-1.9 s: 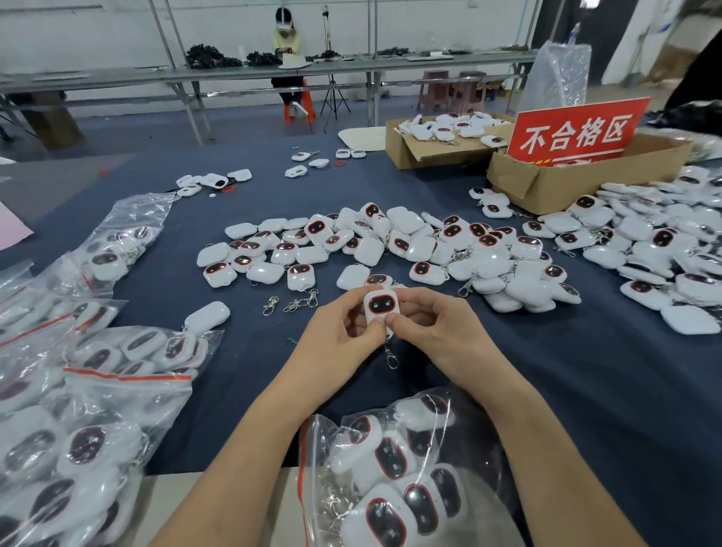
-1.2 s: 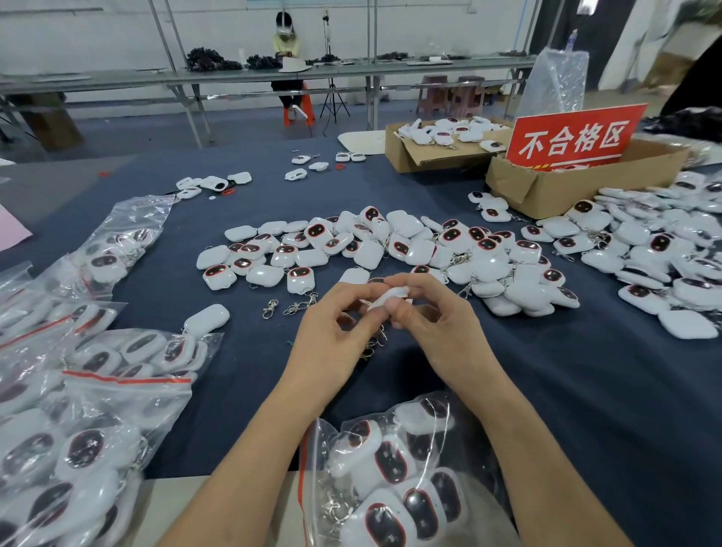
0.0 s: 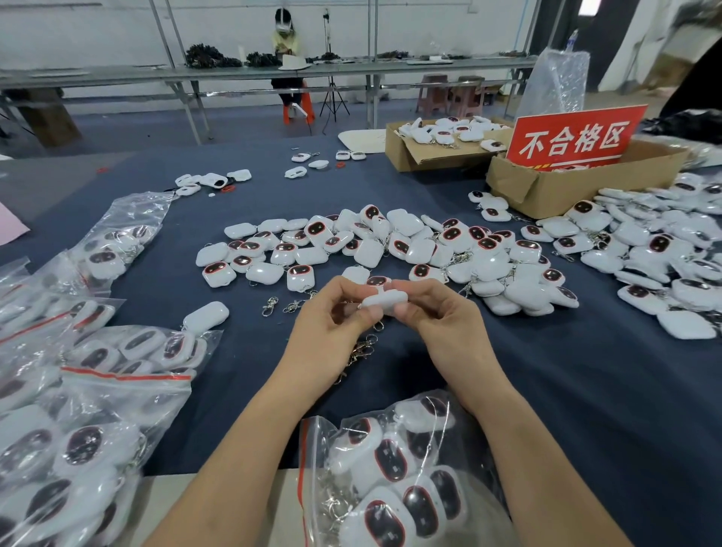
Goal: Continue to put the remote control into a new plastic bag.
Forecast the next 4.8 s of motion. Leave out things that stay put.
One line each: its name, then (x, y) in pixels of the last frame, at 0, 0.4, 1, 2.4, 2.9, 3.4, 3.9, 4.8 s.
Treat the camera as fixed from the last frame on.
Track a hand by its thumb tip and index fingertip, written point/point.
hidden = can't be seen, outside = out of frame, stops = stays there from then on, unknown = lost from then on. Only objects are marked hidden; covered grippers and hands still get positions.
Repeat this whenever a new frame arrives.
white keychain remote: (384, 299) (374, 299) (395, 298) (379, 311) (383, 303) (373, 303) (321, 310) (322, 467)
left hand: (379, 309)/(378, 301) (363, 293)/(366, 273) (384, 298)/(391, 285) (375, 301)/(381, 296) (387, 310)/(391, 286) (366, 304)/(375, 282) (297, 317)/(308, 303) (309, 469)/(323, 464)
right hand: (394, 307)/(387, 287) (384, 302)/(381, 288) (390, 293)/(390, 287) (386, 302)/(378, 297) (395, 290)/(385, 283) (373, 314)/(373, 278) (391, 288)/(379, 263) (322, 414)/(296, 405)

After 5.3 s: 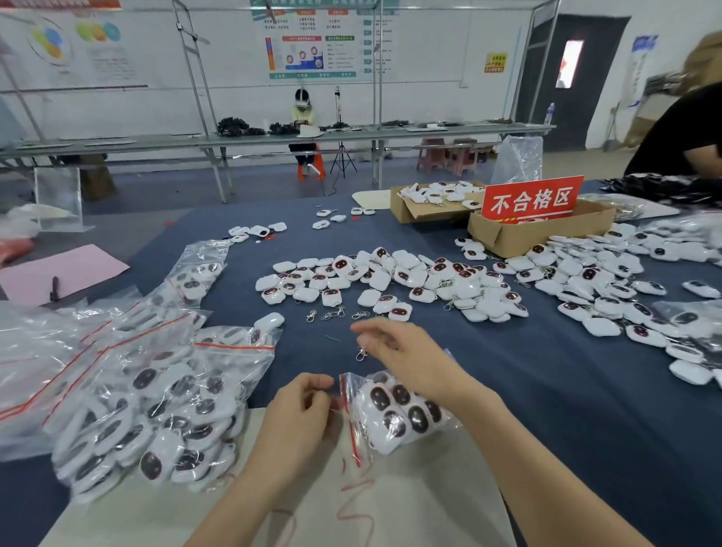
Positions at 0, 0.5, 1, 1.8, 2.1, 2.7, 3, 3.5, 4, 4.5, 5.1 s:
white keychain remote: (331, 297) (331, 297) (331, 297) (345, 306) (344, 309) (386, 311) (387, 312) (389, 310) (389, 311) (388, 312) (394, 305)
left hand: (315, 397)/(333, 387) (335, 339)/(341, 328) (356, 311)/(338, 300) (349, 302)/(338, 300) (351, 309)/(342, 292) (384, 307)/(391, 303) (387, 308)/(390, 306) (389, 309)/(392, 303) (392, 313)/(391, 303) (392, 317)/(392, 304) (396, 306)/(395, 295)
right hand: (360, 337)/(349, 328) (418, 304)/(408, 293) (413, 307)/(405, 303) (414, 307)/(404, 304) (415, 305)/(404, 302) (393, 304)/(390, 294) stops

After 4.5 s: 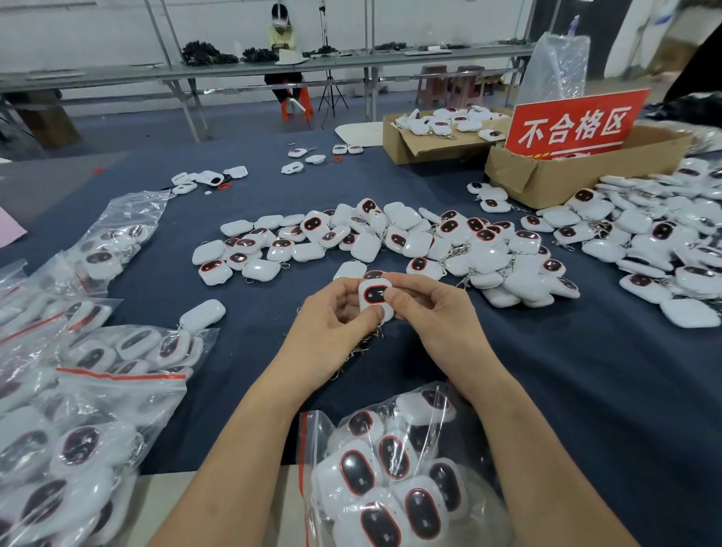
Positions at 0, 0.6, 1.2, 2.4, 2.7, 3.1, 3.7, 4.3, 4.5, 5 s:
white keychain remote: (376, 299) (385, 289) (383, 287) (373, 290) (373, 293) (365, 334) (356, 346) (378, 286) stops
left hand: (381, 308)/(381, 288) (387, 292)/(385, 275) (385, 289)/(381, 265) (363, 282)/(376, 265) (363, 282)/(380, 267) (377, 281)/(388, 275) (342, 278)/(354, 260) (383, 290)/(380, 269) (383, 286)/(383, 278) (378, 290)/(372, 270)
right hand: (385, 291)/(378, 276) (390, 291)/(381, 278) (394, 299)/(384, 279) (375, 299)/(377, 266) (373, 300)/(374, 260) (383, 296)/(371, 288) (349, 335)/(349, 289) (393, 284)/(381, 266) (392, 290)/(379, 283) (385, 292)/(388, 268)

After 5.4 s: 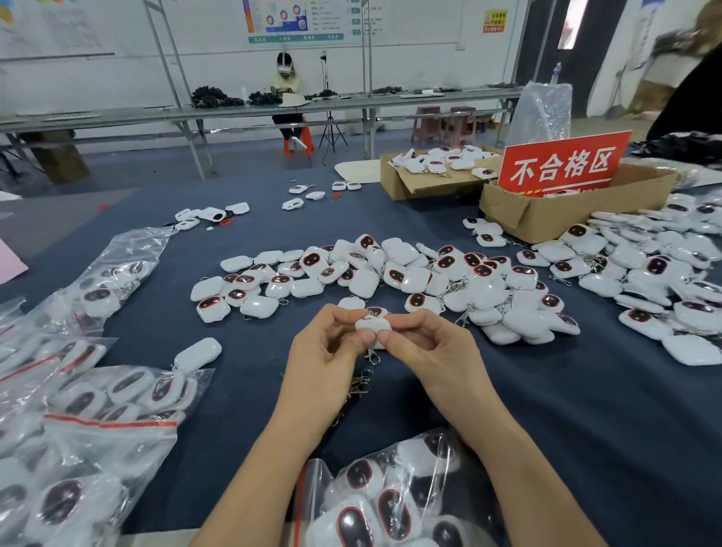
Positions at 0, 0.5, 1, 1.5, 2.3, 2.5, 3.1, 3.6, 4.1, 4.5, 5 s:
white keychain remote: (373, 328) (366, 316) (235, 505) (275, 515) (327, 487) hidden hidden hidden hidden hidden hidden
white keychain remote: (393, 330) (393, 330) (393, 330) (393, 330) (393, 330) (393, 330) (393, 330) (393, 330) (393, 330) (379, 339) (379, 344)
white keychain remote: (376, 312) (376, 312) (376, 312) (376, 312) (376, 312) (376, 312) (376, 312) (376, 312) (376, 312) (376, 312) (363, 326)
clear zip bag of remotes: (395, 498) (395, 498) (395, 498) (400, 523) (404, 524) (404, 526) (403, 523) (403, 515) stops
left hand: (366, 334)/(371, 322) (363, 300)/(371, 296) (218, 504)/(241, 494) (255, 528)/(275, 546) (309, 515)/(331, 513) (312, 504)/(294, 495) (316, 489)/(290, 495) (258, 440)/(269, 437) (345, 347)/(334, 315) (365, 351)/(358, 321) (368, 350)/(363, 320)
right hand: (379, 336)/(381, 325) (369, 330)/(370, 317) (337, 414)/(328, 418) (307, 449)/(294, 476) (300, 439)/(293, 470) (293, 444)/(286, 470) (304, 441)/(280, 467) (429, 323)/(414, 307) (419, 326)/(411, 308) (386, 342)/(379, 326) (383, 358)/(375, 328)

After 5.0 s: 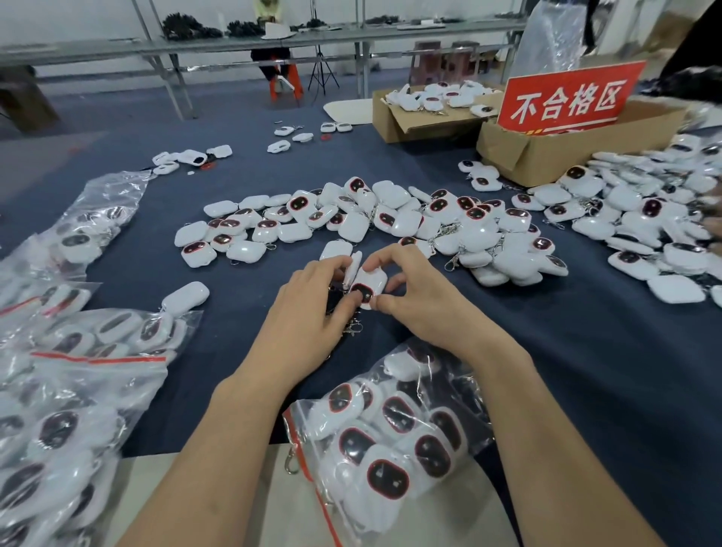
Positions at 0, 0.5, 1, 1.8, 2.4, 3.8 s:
white keychain remote: (368, 285) (364, 288) (380, 284) (353, 266) (358, 277) (362, 272)
white keychain remote: (352, 268) (347, 272) (343, 285) hidden hidden hidden
left hand: (357, 291)/(352, 261) (341, 280)/(344, 258) (328, 272)/(337, 262) (340, 253)/(347, 238) (353, 260)/(363, 262) (366, 282)/(367, 260)
right hand: (372, 299)/(363, 269) (368, 291)/(359, 249) (375, 289)/(358, 254) (363, 270)/(364, 252) (363, 276)/(353, 269) (369, 266)/(354, 262)

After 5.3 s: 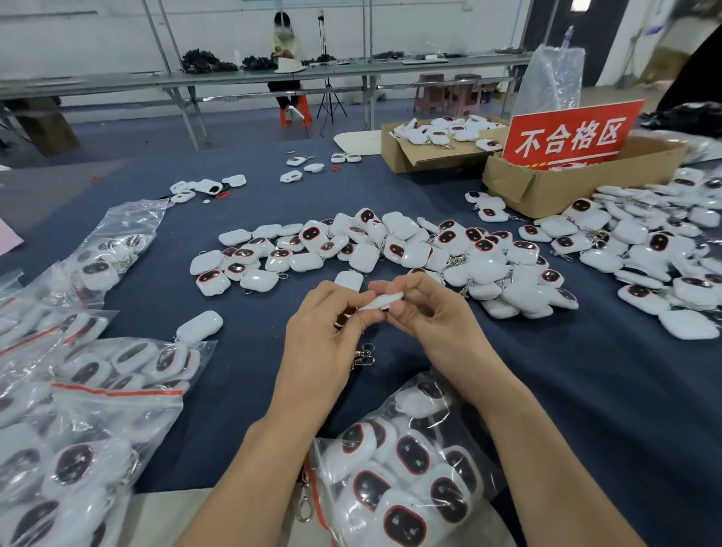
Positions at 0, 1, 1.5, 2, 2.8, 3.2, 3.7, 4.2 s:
white keychain remote: (381, 301) (378, 305) (370, 312) (376, 303) (369, 303) (383, 301) (359, 281) (277, 521)
clear zip bag of remotes: (403, 468) (403, 468) (403, 468) (403, 468) (403, 468) (403, 468) (403, 468) (408, 439)
left hand: (375, 308)/(377, 304) (368, 310)/(388, 286) (356, 304)/(377, 301) (371, 297)/(377, 286) (355, 294)/(363, 276) (372, 304)/(385, 315) (349, 281)/(351, 316) (259, 505)/outside
right hand: (387, 305)/(382, 296) (380, 309)/(376, 289) (388, 303)/(374, 293) (384, 306)/(371, 293) (377, 307)/(365, 297) (400, 279)/(380, 306) (399, 269)/(383, 272) (356, 495)/(363, 473)

